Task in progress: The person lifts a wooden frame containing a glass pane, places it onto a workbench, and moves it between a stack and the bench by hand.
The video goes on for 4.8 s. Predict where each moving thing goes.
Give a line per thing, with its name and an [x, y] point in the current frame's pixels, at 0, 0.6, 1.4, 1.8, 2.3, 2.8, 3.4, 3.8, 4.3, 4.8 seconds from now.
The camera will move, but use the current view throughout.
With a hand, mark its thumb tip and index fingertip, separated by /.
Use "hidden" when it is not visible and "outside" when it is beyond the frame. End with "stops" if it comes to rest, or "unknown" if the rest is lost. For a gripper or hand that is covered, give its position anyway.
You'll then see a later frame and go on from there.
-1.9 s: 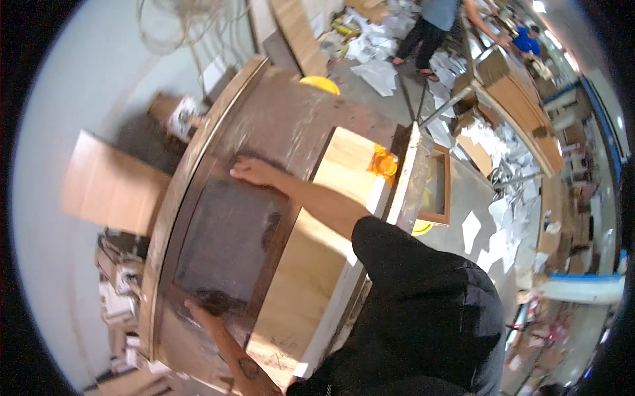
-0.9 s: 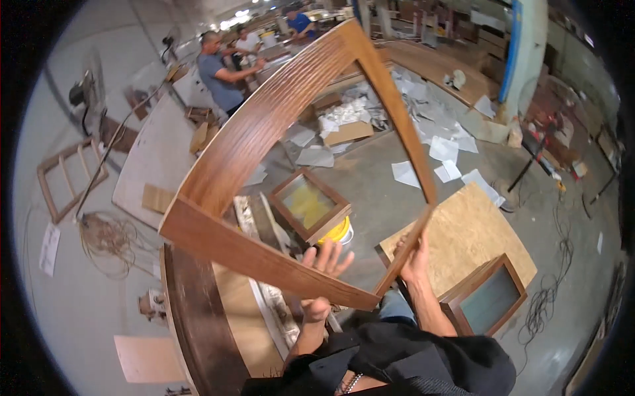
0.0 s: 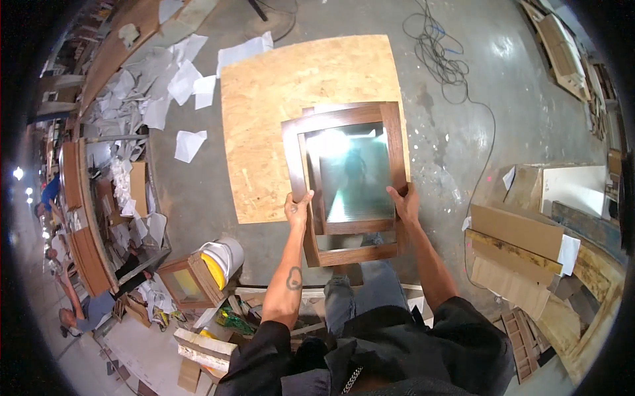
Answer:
wooden frame with glass pane: [349, 183] [358, 158] [369, 153] [359, 174] hidden hidden hidden hidden hidden hidden
wooden frame with glass pane: [185, 284] [185, 284] [185, 284] [185, 284] [187, 281] [153, 309] outside outside outside outside
left hand: [309, 192]/[301, 194] [324, 193]/[315, 192] [289, 354]/[289, 352] [235, 369]/[236, 372] [241, 360]/[242, 371] [236, 354]/[239, 366] outside outside outside [322, 395]/outside
right hand: [386, 188]/[396, 183] [395, 177]/[406, 166] [391, 187]/[389, 188] [294, 250]/[293, 247] [218, 264]/[222, 257] [144, 302]/[144, 297] outside [249, 388]/[242, 382] [264, 385]/[257, 386] [261, 385]/[254, 386]

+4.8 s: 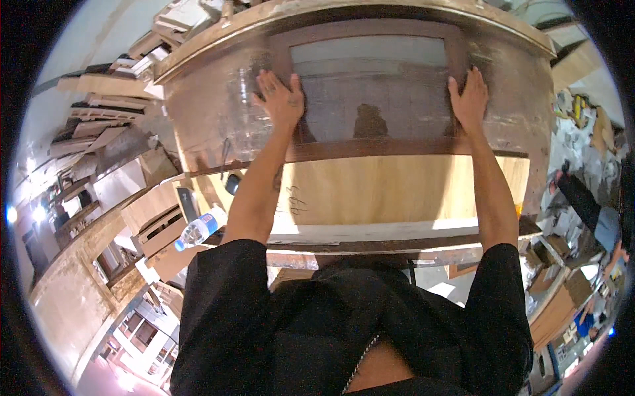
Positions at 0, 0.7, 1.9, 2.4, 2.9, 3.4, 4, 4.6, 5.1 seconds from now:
wooden frame with glass pane: [373, 89] [371, 89] [366, 85] [377, 85] [386, 100] [424, 388] [356, 372] [297, 323] [298, 315]
left hand: [292, 79]/[265, 74] [288, 79]/[260, 75] [289, 79]/[261, 74] [289, 79]/[260, 73] [199, 77]/[223, 58] outside [358, 375]/[375, 369] [315, 315]/[323, 312] [315, 309]/[324, 302]
right hand: [447, 78]/[468, 68] [442, 79]/[463, 67] [446, 79]/[466, 68] [440, 79]/[462, 69] [507, 100]/[491, 82] [436, 337]/[435, 324] [317, 355]/[321, 347] [277, 313]/[272, 306] [279, 306]/[274, 303]

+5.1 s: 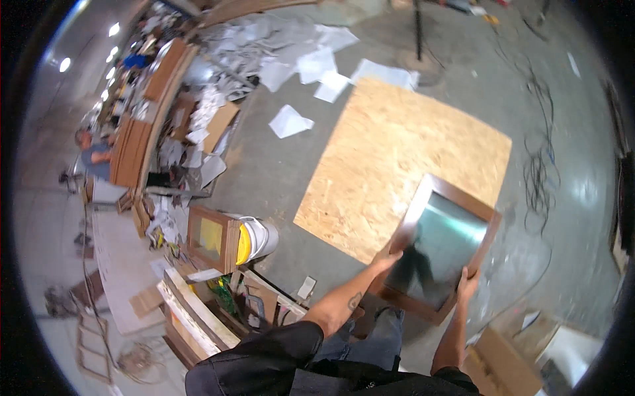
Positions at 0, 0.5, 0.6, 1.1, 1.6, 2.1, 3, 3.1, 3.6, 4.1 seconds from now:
wooden frame with glass pane: [207, 238] [207, 238] [207, 238] [204, 237] [196, 244] [151, 240] [211, 390] [214, 393] [219, 394] [231, 394]
left hand: [399, 252]/[389, 243] [242, 343]/[245, 343] [222, 354]/[220, 355] [226, 356]/[224, 360] [224, 356]/[223, 361] [220, 352]/[219, 358] outside outside outside outside
right hand: [463, 267]/[474, 265] [393, 309]/[396, 307] [368, 296]/[372, 293] [247, 246]/[255, 244] [239, 240]/[243, 240] [137, 237]/[139, 234] [210, 362]/[208, 351] [213, 367]/[211, 357] [213, 365]/[208, 360] [211, 363]/[203, 359]

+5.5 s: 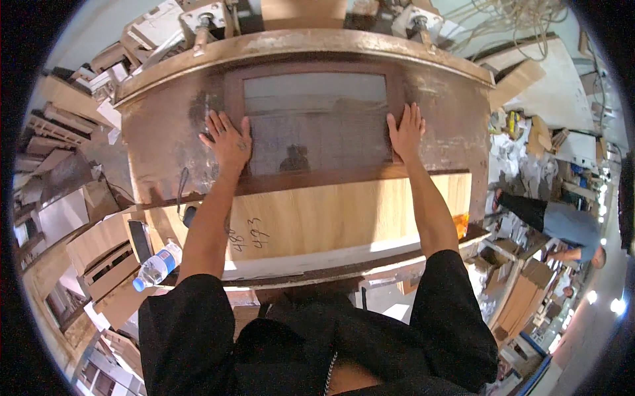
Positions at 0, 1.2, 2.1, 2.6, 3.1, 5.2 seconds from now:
wooden frame with glass pane: [316, 124] [314, 121] [447, 325] outside [260, 377] [283, 381]
right hand: [389, 116]/[408, 105] [388, 116]/[403, 104] [418, 322]/[412, 310] outside/[330, 392] [236, 364]/[229, 358] [364, 271]/[371, 273]

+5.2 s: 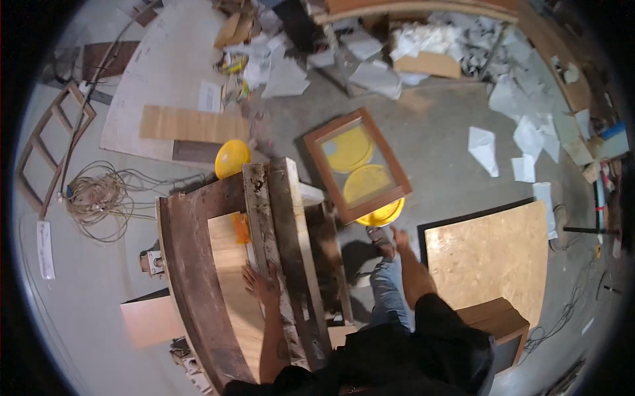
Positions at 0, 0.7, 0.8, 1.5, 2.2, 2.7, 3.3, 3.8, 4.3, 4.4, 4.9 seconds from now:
wooden frame with glass pane: [355, 164] [372, 179] [374, 174] [211, 276] [238, 313] [241, 313] [251, 306] [239, 310] stops
left hand: [274, 265]/[248, 264] [282, 274]/[256, 275] [281, 268]/[256, 268] [206, 351]/[209, 333] [228, 360]/[231, 369] [231, 361]/[232, 369] unknown
right hand: [391, 235]/[394, 224] [397, 191]/[398, 189] [401, 183]/[402, 183] [114, 386]/[90, 340] [200, 288]/[192, 270] stops

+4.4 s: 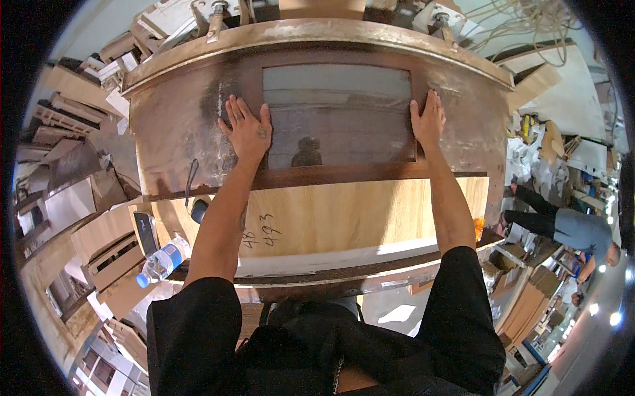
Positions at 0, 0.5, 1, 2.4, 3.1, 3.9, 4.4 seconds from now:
wooden frame with glass pane: [338, 115] [337, 116] [349, 112] outside outside outside outside
left hand: [263, 108]/[236, 99] [263, 109]/[236, 101] [222, 95]/[233, 90] outside outside outside outside
right hand: [413, 103]/[431, 92] [413, 104]/[432, 93] [464, 113]/[446, 98] outside outside outside outside

